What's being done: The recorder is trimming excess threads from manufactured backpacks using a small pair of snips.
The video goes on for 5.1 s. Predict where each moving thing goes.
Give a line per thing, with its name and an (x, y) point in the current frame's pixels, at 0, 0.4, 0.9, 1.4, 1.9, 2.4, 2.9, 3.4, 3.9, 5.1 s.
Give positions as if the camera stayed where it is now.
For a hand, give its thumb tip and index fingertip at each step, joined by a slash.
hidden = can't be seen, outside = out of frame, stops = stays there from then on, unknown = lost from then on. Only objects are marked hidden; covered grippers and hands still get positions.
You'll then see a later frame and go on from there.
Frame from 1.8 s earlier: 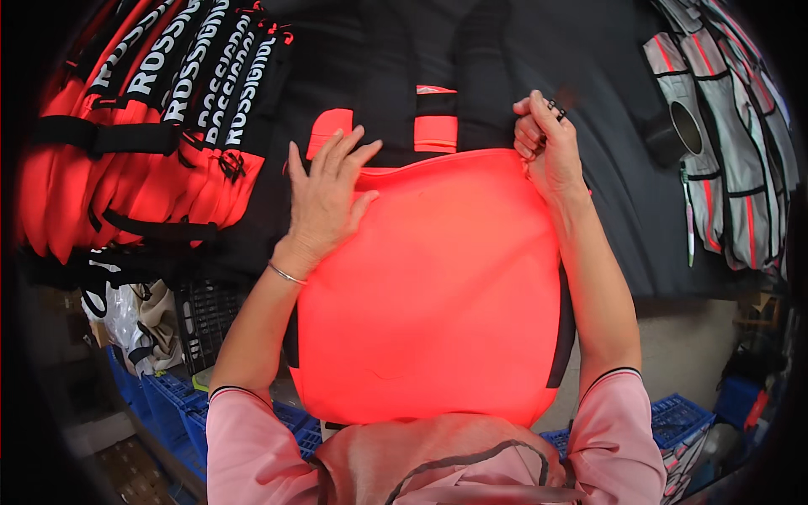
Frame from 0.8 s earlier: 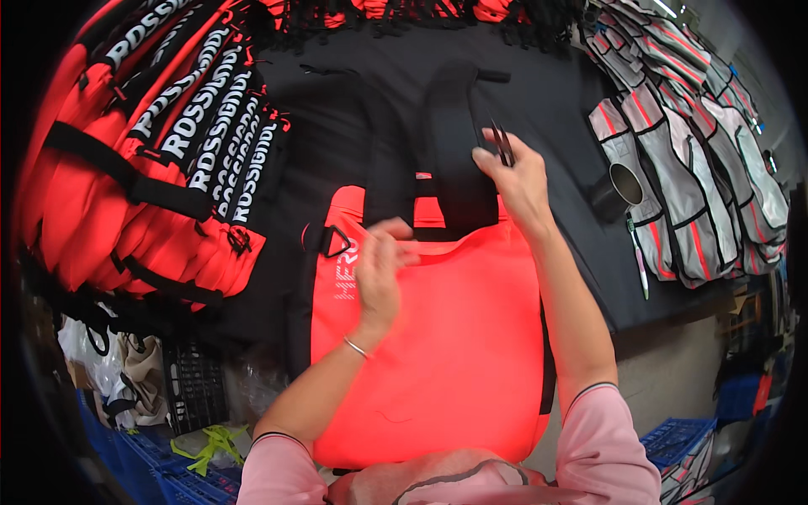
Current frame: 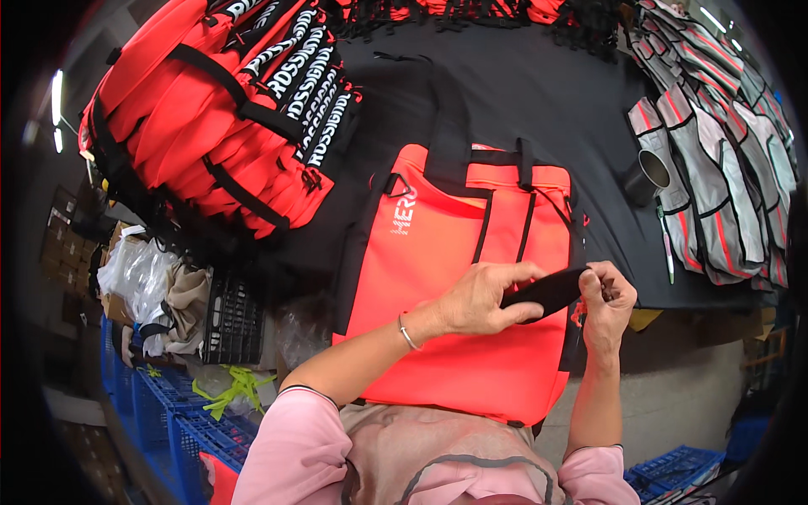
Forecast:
small black thread snips: (603, 290) (536, 298) (542, 338) (527, 340) (536, 341) (544, 359) (487, 365) (513, 342) (477, 356) (499, 367)
left hand: (537, 305)/(538, 286) (491, 336)/(512, 329) (490, 334)/(505, 322) (487, 339)/(502, 327) (480, 344)/(496, 333) (434, 401)/(465, 385) (427, 416)/(431, 406) (455, 389)/(459, 365) (415, 326)/(412, 337) (438, 383)/(441, 375)
right hand: (582, 269)/(580, 277) (511, 304)/(511, 313) (537, 339)/(543, 329) (521, 343)/(535, 340) (531, 338)/(535, 337) (528, 359)/(530, 354) (470, 371)/(471, 376) (490, 349)/(488, 349) (470, 357)/(471, 360) (477, 369)/(478, 362)

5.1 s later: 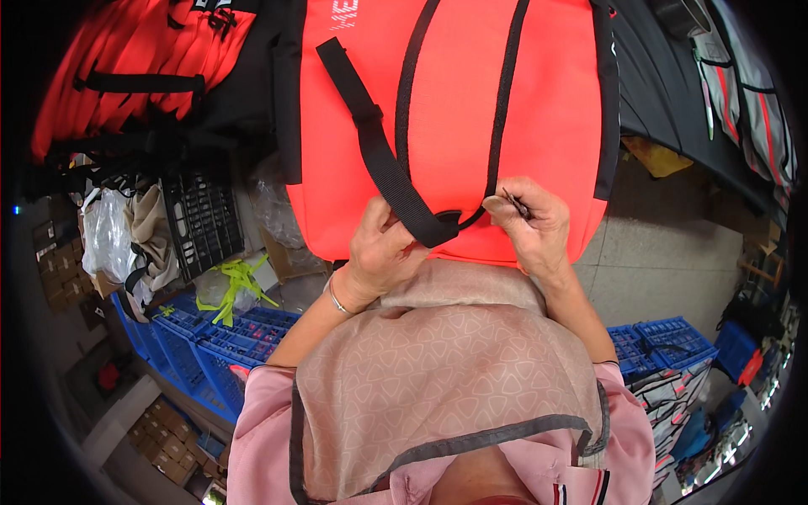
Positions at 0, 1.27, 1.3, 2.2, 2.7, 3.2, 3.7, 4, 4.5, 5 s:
small black thread snips: (518, 205) (480, 211) (478, 213) (462, 209) (488, 204) (447, 230) (501, 216) (493, 215) stops
left hand: (435, 232)/(436, 221) (450, 170)/(438, 175) (450, 170)/(438, 175) (453, 169)/(439, 174) (454, 167)/(442, 173) (456, 165)/(444, 172) (455, 165)/(443, 174) (458, 159)/(447, 173) (456, 157)/(450, 168) (457, 159)/(450, 167)
right hand: (486, 207)/(487, 198) (501, 220)/(495, 196) (498, 220)/(491, 199) (483, 212)/(477, 202) (485, 227)/(481, 197) (466, 218)/(456, 211) (495, 234)/(509, 200) (490, 229)/(505, 208) (487, 227)/(503, 212) (485, 226)/(501, 214)

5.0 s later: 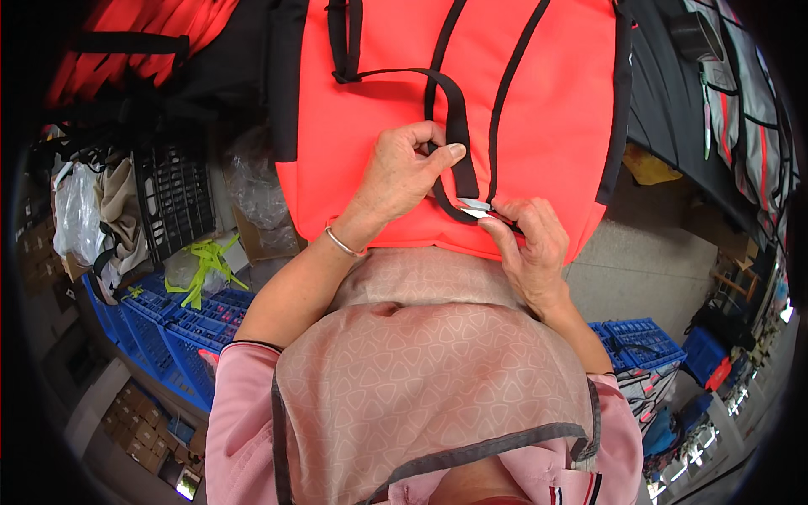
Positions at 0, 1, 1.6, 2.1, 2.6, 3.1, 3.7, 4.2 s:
small black thread snips: (490, 211) (506, 202) (483, 201) (477, 195) hidden hidden (471, 192) hidden
right hand: (483, 222)/(502, 211) (491, 214)/(511, 203) (495, 211)/(506, 203) (503, 201)/(503, 206) (494, 215)/(498, 214) (492, 219)/(494, 212) (495, 203)/(490, 192) (493, 215)/(491, 208)

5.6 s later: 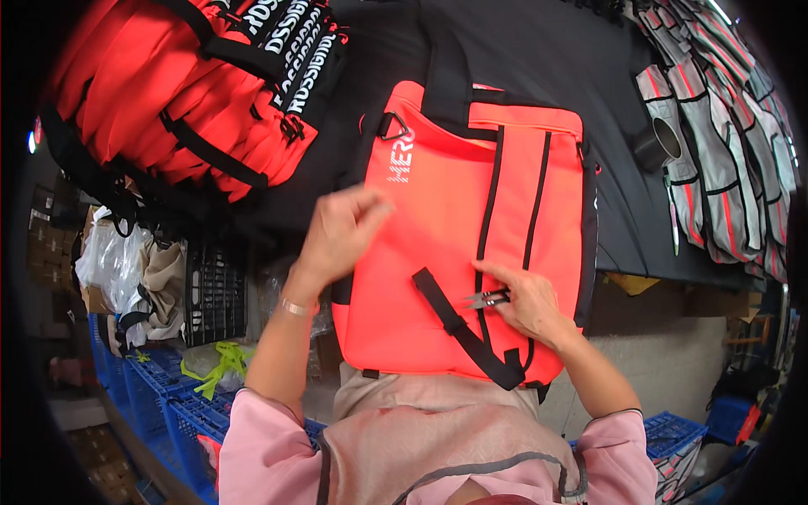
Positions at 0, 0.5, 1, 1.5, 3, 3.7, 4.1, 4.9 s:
neon red backpack with black trim: (465, 237) (470, 235) (469, 226) (468, 221) (472, 227) (491, 237) (515, 248) (489, 234)
small black thread snips: (489, 299) (508, 119) (500, 152) (502, 150) (485, 192) (494, 252) (513, 234) (533, 282)
left hand: (393, 213)/(397, 207) (443, 164)/(432, 162) (438, 154)/(426, 161) (430, 129)/(419, 136) (430, 73)/(453, 85) (475, 292)/(475, 258) (473, 260)/(473, 238) (495, 277)/(495, 260)
right hand: (496, 295)/(485, 265) (511, 125)/(505, 111) (508, 156)/(510, 149) (506, 154)/(511, 149) (471, 187)/(478, 200) (471, 252)/(468, 257) (501, 237)/(500, 231) (532, 284)/(538, 281)

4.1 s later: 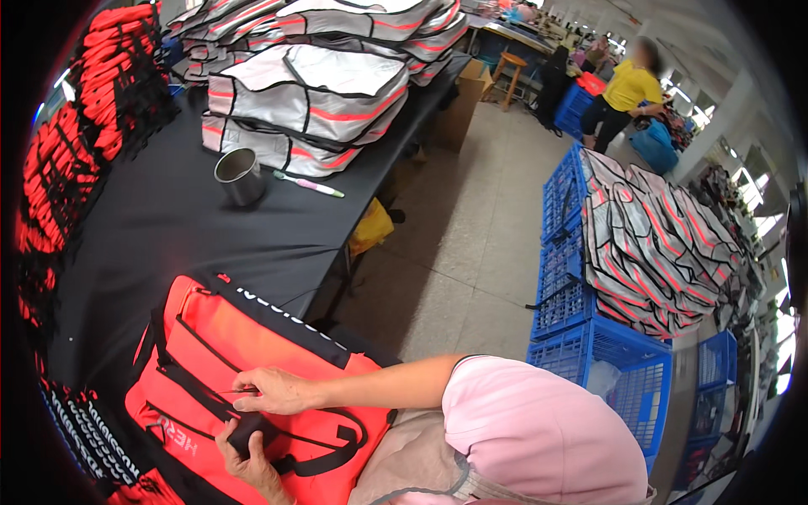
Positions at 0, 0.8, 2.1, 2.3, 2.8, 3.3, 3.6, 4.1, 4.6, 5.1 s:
neon red backpack with black trim: (259, 391) (237, 414) (250, 396) (248, 395) (250, 395) (245, 394) (246, 390) (247, 396) (245, 409) (234, 418)
small black thread snips: (246, 390) (279, 402) (295, 366) (284, 383) (287, 365) (271, 451) (316, 461) (270, 434) (254, 406) (276, 395)
left hand: (257, 432)/(241, 424) (270, 426)/(258, 419) (276, 492)/(257, 478) (270, 474)/(247, 458) (286, 474)/(254, 460) (269, 481)/(254, 476) (201, 490)/(189, 480) (279, 460)/(274, 450) (319, 467)/(294, 457) (288, 443)/(272, 439)
right hand: (241, 407)/(244, 396) (279, 405)/(281, 395) (280, 383)/(281, 371) (273, 392)/(279, 391) (272, 375)/(280, 381) (268, 441)/(247, 439) (318, 461)/(314, 450) (265, 443)/(279, 430) (240, 415)/(255, 418) (273, 411)/(268, 394)

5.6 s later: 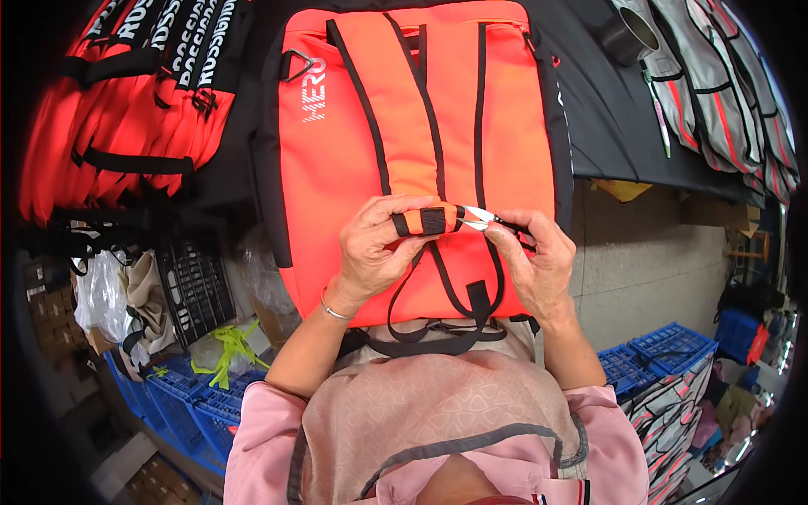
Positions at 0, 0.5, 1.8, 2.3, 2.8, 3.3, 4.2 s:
small black thread snips: (495, 223) (480, 229) (477, 222) (464, 230) (475, 218) (479, 209) (473, 225)
left hand: (429, 235)/(436, 217) (425, 239)/(439, 223) (411, 258)/(425, 246) (408, 259)/(424, 245) (412, 255)/(429, 245) (413, 252)/(429, 235) (424, 245)/(430, 225)
right hand: (487, 232)/(504, 216) (474, 235)/(492, 223) (474, 228)/(484, 217) (462, 236)/(485, 227) (468, 220)/(476, 218) (465, 218)/(472, 201) (457, 232)/(458, 224)

